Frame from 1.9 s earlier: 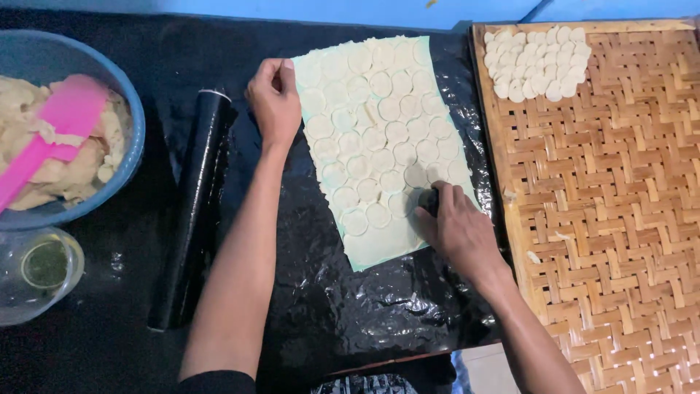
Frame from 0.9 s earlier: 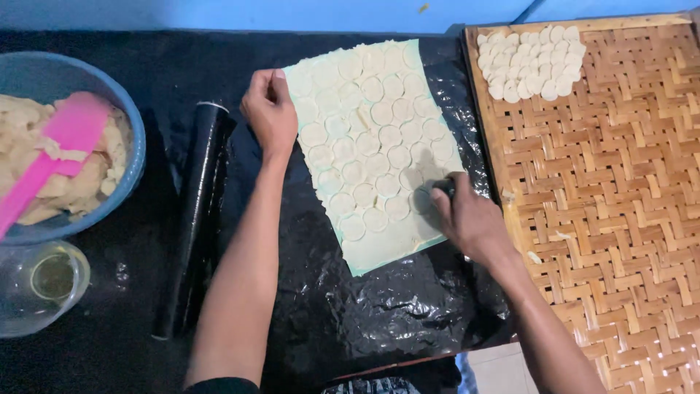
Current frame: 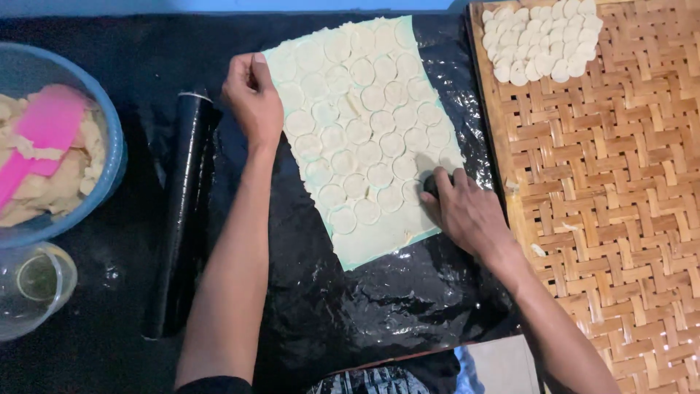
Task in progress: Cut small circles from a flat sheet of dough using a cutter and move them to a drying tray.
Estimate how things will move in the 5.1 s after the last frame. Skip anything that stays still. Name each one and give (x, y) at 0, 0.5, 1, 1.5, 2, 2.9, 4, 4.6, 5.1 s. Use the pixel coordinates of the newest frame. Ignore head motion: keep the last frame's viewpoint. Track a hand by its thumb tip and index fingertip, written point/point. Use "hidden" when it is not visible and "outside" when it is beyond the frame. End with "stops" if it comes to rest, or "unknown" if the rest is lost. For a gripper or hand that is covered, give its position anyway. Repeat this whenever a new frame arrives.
small black round cutter: (432, 185) (478, 171) (458, 173) (495, 180) (418, 214) (328, 223) (359, 211) (358, 212) (384, 207)
left hand: (257, 56)/(262, 66) (257, 52)/(263, 63) (256, 57)/(261, 67) (254, 53)/(259, 64) (254, 59)/(251, 37) (256, 68)/(253, 42) stops
right hand: (422, 194)/(442, 176) (465, 179)/(489, 159) (444, 177)/(473, 176) (483, 176)/(502, 179) (411, 212)/(428, 210) (315, 239)/(335, 211) (349, 223)/(377, 209) (350, 222)/(374, 206) (374, 221)/(394, 196)

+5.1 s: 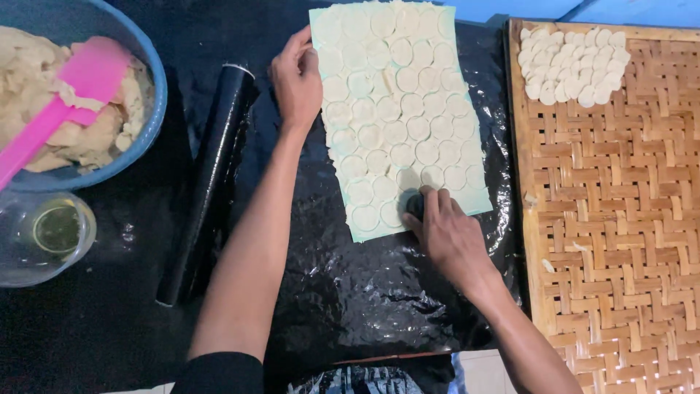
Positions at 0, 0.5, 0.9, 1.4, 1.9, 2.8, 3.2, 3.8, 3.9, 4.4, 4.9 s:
small black round cutter: (416, 205) (411, 199) (413, 199) (440, 200) (435, 199) (463, 196) (460, 198) (518, 111) (515, 90) (479, 101) (479, 101)
pink spatula: (70, 97) (70, 97) (70, 97) (70, 97) (70, 97) (70, 97) (70, 97) (70, 97) (70, 97) (70, 97) (25, 88)
left hand: (311, 49)/(314, 26) (311, 47)/(315, 24) (311, 47)/(314, 22) (312, 47)/(316, 23) (313, 47)/(319, 24) (313, 45)/(317, 20) (313, 46)/(318, 22) (306, 74)/(307, 57) (299, 82)/(302, 66) (295, 105)/(295, 96) (296, 109)/(298, 99)
right hand: (405, 216)/(426, 195) (399, 209)/(425, 192) (407, 204)/(434, 192) (428, 208)/(450, 191) (424, 205)/(449, 200) (447, 198)/(475, 197) (451, 200)/(478, 199) (510, 106)/(539, 98) (502, 85)/(539, 70) (161, 194)/(143, 153) outside

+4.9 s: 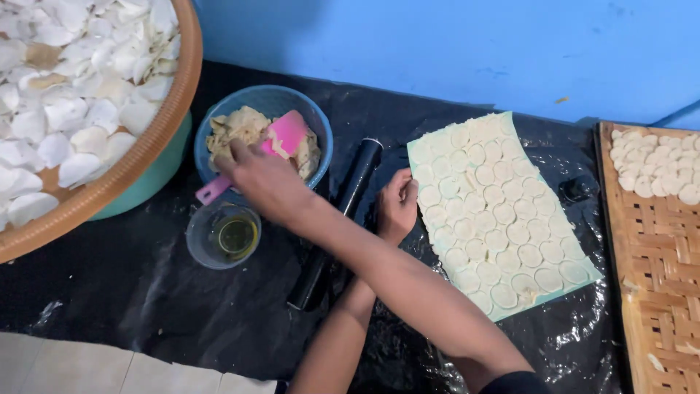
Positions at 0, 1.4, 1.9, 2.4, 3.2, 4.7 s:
pink spatula: (266, 151) (318, 161) (313, 166) (313, 166) (364, 144) (473, 185)
right hand: (238, 182)/(227, 167) (344, 191)/(349, 172) unknown

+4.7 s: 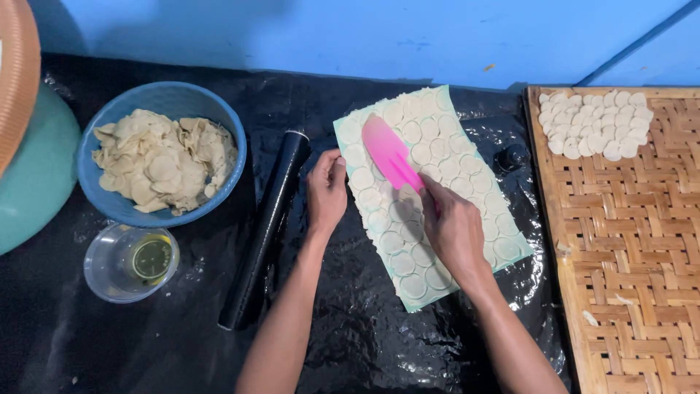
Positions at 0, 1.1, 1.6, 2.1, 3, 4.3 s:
pink spatula: (400, 169) (392, 161) (405, 166) (590, 208) (588, 202) (477, 231)
small dough circle: (353, 132) (358, 132) (366, 133) (592, 163) (578, 169) (578, 169)
left hand: (343, 159)/(347, 155) (345, 161)/(348, 156) (344, 160)/(354, 154) (335, 159)/(347, 154) (387, 176)/(398, 179) (409, 162)/(425, 165)
right hand: (424, 194)/(422, 173) (420, 182)/(418, 169) (436, 192)/(425, 186) (603, 243)/(590, 238) (604, 227)/(605, 223) (507, 264)/(511, 254)

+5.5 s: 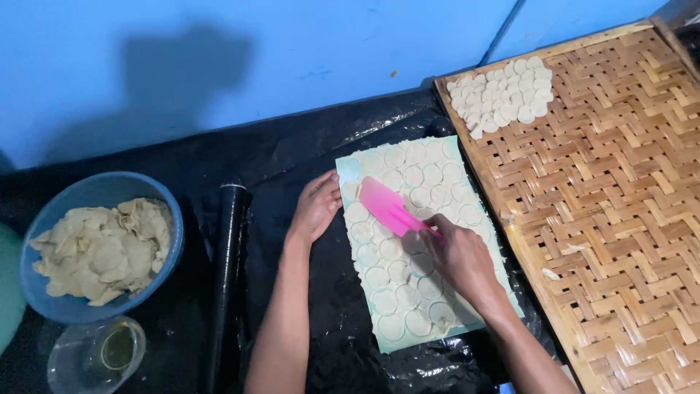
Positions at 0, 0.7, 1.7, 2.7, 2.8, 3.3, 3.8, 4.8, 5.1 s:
pink spatula: (396, 213) (400, 206) (517, 169) (413, 191) (411, 190) (411, 187) (408, 190) (403, 192) (400, 193)
small dough circle: (352, 192) (357, 175) (483, 138) stops
left hand: (337, 176)/(352, 170) (327, 166)/(351, 167) (336, 173)/(351, 165) (335, 176)/(349, 169) (336, 177)/(349, 169) (337, 176)/(349, 170) (337, 175)/(350, 170) (339, 177)/(350, 170) (350, 186)/(352, 170)
right hand: (422, 234)/(426, 226) (431, 229)/(428, 227) (534, 187)/(543, 188) (437, 214)/(443, 207) (435, 214)/(440, 205) (435, 211)/(441, 203) (436, 214)/(432, 213) (427, 211)/(433, 211) (423, 212)/(430, 210)

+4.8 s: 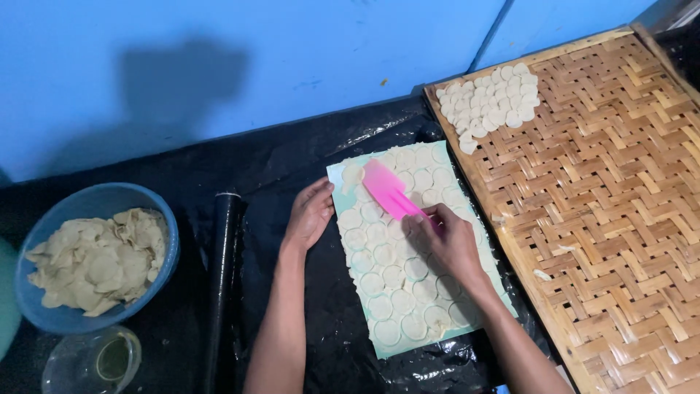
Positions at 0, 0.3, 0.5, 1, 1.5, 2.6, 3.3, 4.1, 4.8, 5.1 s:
pink spatula: (395, 198) (392, 199) (391, 197) (385, 195) (474, 175) (526, 166) (416, 197) (414, 226) (408, 222) (406, 223)
small dough circle: (352, 175) (352, 175) (351, 175) (349, 166) (449, 137) (481, 140) stops
left hand: (331, 185)/(342, 178) (343, 193)/(344, 177) (343, 193)/(344, 177) (344, 193)/(344, 175) (346, 191)/(330, 178) (342, 187)/(339, 185) (335, 187)/(329, 164) (325, 186)/(329, 171) stops
right hand: (419, 217)/(425, 216) (415, 218)/(422, 216) (414, 218)/(421, 212) (410, 217)/(406, 224) (492, 201)/(493, 205) (541, 196)/(549, 184) (440, 231)/(444, 218) (439, 245)/(447, 234) (440, 237)/(441, 227) (436, 238)/(439, 233)

